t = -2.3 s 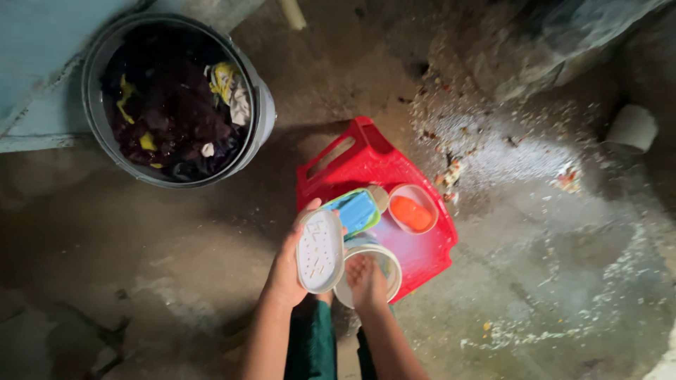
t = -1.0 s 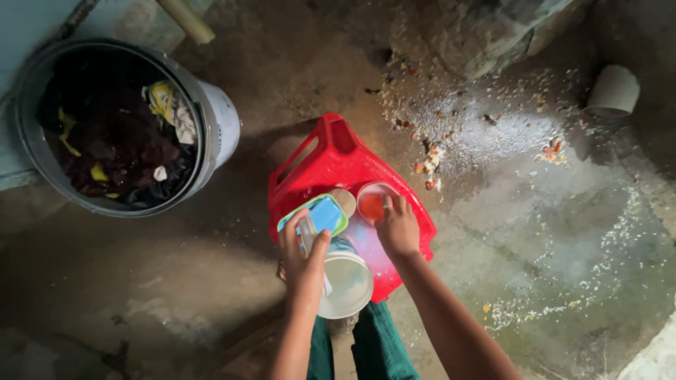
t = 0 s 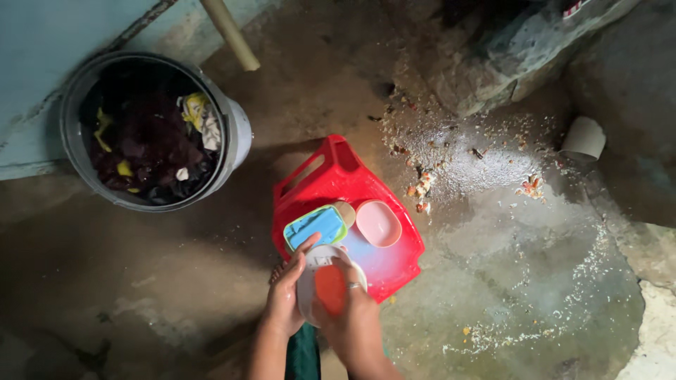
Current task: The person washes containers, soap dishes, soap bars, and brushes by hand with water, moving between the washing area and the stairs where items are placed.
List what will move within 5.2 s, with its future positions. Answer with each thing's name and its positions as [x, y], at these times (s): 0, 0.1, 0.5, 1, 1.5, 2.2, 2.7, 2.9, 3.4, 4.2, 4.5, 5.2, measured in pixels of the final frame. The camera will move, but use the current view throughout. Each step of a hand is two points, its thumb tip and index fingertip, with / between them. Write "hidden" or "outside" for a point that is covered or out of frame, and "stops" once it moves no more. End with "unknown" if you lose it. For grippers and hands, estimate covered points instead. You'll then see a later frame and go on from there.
white perforated soap dish base: [320, 281] [329, 273] [305, 283] [299, 280] [300, 280] [292, 329] outside outside outside hidden outside outside
orange soap bar: [331, 288] [318, 285] [294, 278] [289, 277] [290, 277] [279, 321] outside outside outside outside outside outside
pink soap case lid: [378, 224] [378, 224] [378, 224] [378, 224] [381, 212] [445, 264] outside outside outside outside outside outside
left hand: [298, 254]/[318, 233] [296, 252]/[317, 238] [282, 253]/[290, 241] [270, 260]/[279, 247] [269, 260]/[278, 248] [248, 305]/[263, 280] outside/[202, 379] outside outside unknown
right hand: [315, 302]/[340, 254] [309, 303]/[336, 254] [364, 277]/[356, 276] [362, 271]/[377, 290] [377, 234]/[381, 224] [454, 268]/[452, 244] outside/[662, 358] outside outside outside outside outside

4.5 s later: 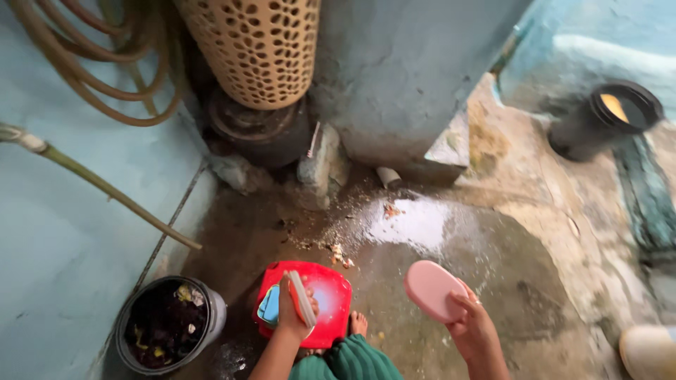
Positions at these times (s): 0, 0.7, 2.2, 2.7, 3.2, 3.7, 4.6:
white perforated soap dish base: [302, 299] [354, 304] outside outside outside hidden hidden
orange soap bar: [303, 307] [343, 305] hidden hidden hidden hidden hidden
pink soap case lid: [436, 291] [447, 356] outside outside outside outside outside
left hand: [284, 270]/[307, 274] [341, 274]/[346, 285] outside outside outside outside outside
right hand: [457, 296]/[454, 279] [468, 371]/[472, 356] outside outside outside outside outside

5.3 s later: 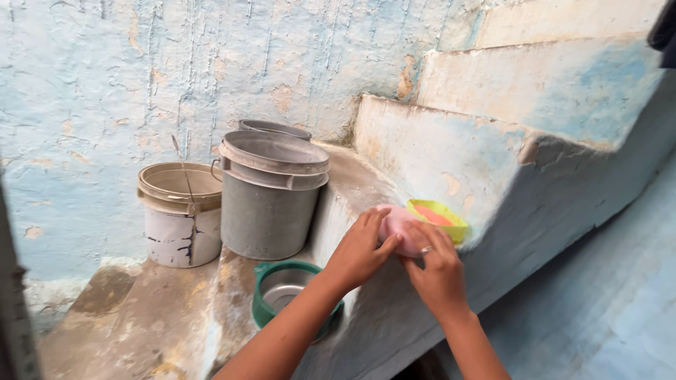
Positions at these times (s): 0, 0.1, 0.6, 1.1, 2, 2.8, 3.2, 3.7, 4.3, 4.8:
pink soap case lid: [400, 229] [403, 224] [399, 210] [399, 203] hidden hidden hidden hidden hidden hidden
left hand: [399, 238]/[386, 206] [403, 237]/[386, 204] [408, 233]/[384, 199] [397, 240]/[379, 205] outside unknown
right hand: [403, 253]/[409, 223] [400, 253]/[408, 219] [432, 234]/[447, 213] [460, 242]/[464, 221] outside unknown

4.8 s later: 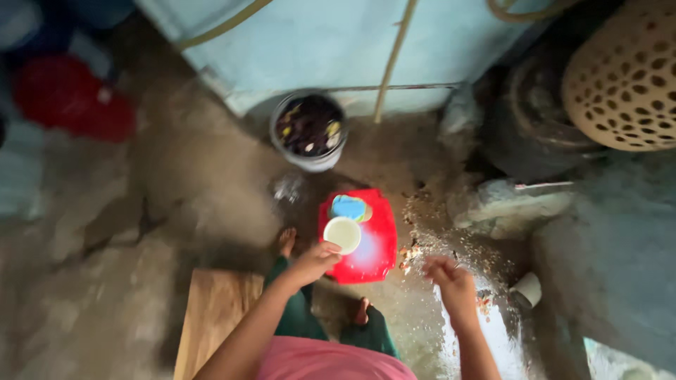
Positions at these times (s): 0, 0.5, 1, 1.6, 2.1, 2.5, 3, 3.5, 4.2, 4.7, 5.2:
green soap dish with blue soap scraps: [349, 208] [349, 208] [349, 208] [368, 218] [351, 215] [341, 219] [339, 214] [344, 213] [344, 212] [360, 213] [406, 218]
blue soap bar: [349, 211] [349, 211] [349, 211] [374, 208] [374, 198] [376, 196] [374, 183] stops
blue soap bar: [350, 204] [350, 204] [350, 204] [379, 209] [382, 201] [385, 198] [397, 214] [391, 208] [386, 189] stops
left hand: [338, 257]/[339, 252] [341, 204]/[340, 203] [355, 206]/[362, 201] [357, 211]/[361, 211] [341, 208]/[344, 208] [331, 208]/[333, 206] [330, 207]/[333, 207] [334, 206]/[337, 205] [334, 206]/[343, 199] [343, 212]/[355, 205] [381, 219]/[402, 205]
right hand: [432, 268]/[425, 263] [405, 268]/[400, 264] [364, 256]/[360, 255] [380, 213]/[380, 204] [362, 211]/[360, 203] [381, 218]/[384, 206] [385, 233]/[400, 233] [378, 234]/[396, 230] [361, 257]/[358, 256] [371, 210]/[367, 207] [408, 198]/[425, 190]

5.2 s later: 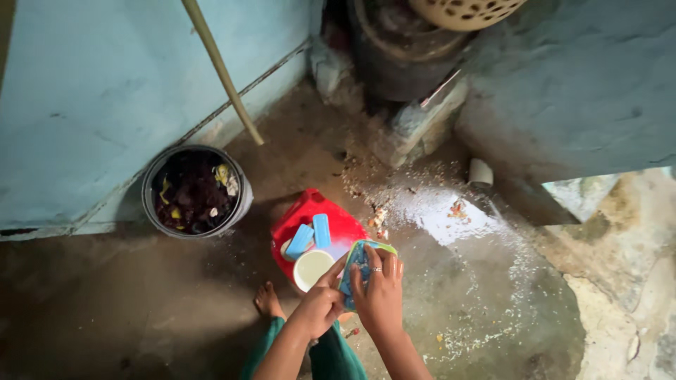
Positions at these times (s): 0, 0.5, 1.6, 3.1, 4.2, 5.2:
green soap dish with blue soap scraps: [365, 273] [412, 290] [441, 307] [465, 310] [418, 280] [401, 288]
left hand: [341, 303]/[350, 256] [380, 315]/[391, 252] [406, 338]/[431, 271] [441, 266]/[467, 296] [388, 248]/[422, 267] [360, 228]/[410, 265]
right hand: [355, 270]/[368, 246] [414, 289]/[437, 268] [442, 305]/[445, 289] [441, 336]/[457, 311] [384, 318]/[390, 304] [433, 288]/[437, 268]

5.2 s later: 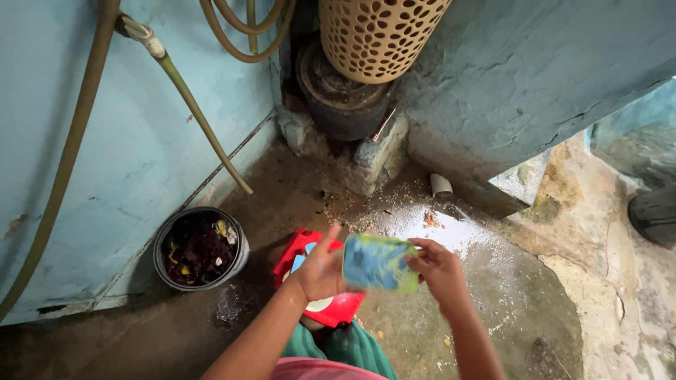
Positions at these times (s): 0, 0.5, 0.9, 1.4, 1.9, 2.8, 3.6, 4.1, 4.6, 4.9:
green soap dish with blue soap scraps: [380, 264] [362, 243] [376, 258] [377, 264] [380, 271] [374, 272] [373, 270] stops
left hand: [339, 226]/[381, 244] [334, 219]/[368, 211] [352, 227]/[382, 220] [359, 229]/[392, 232] [360, 232]/[397, 233] [359, 234]/[394, 244] [361, 231]/[396, 238] [354, 227]/[390, 231] [353, 227]/[391, 240] [353, 228]/[390, 242]
right hand: [404, 259]/[405, 245] [383, 267]/[401, 258] [372, 259]/[396, 236] [381, 260]/[392, 234] [376, 276]/[386, 251] [362, 288]/[369, 254] [359, 289]/[372, 252] [371, 278]/[382, 246] [355, 280]/[359, 251] [355, 283]/[359, 255]

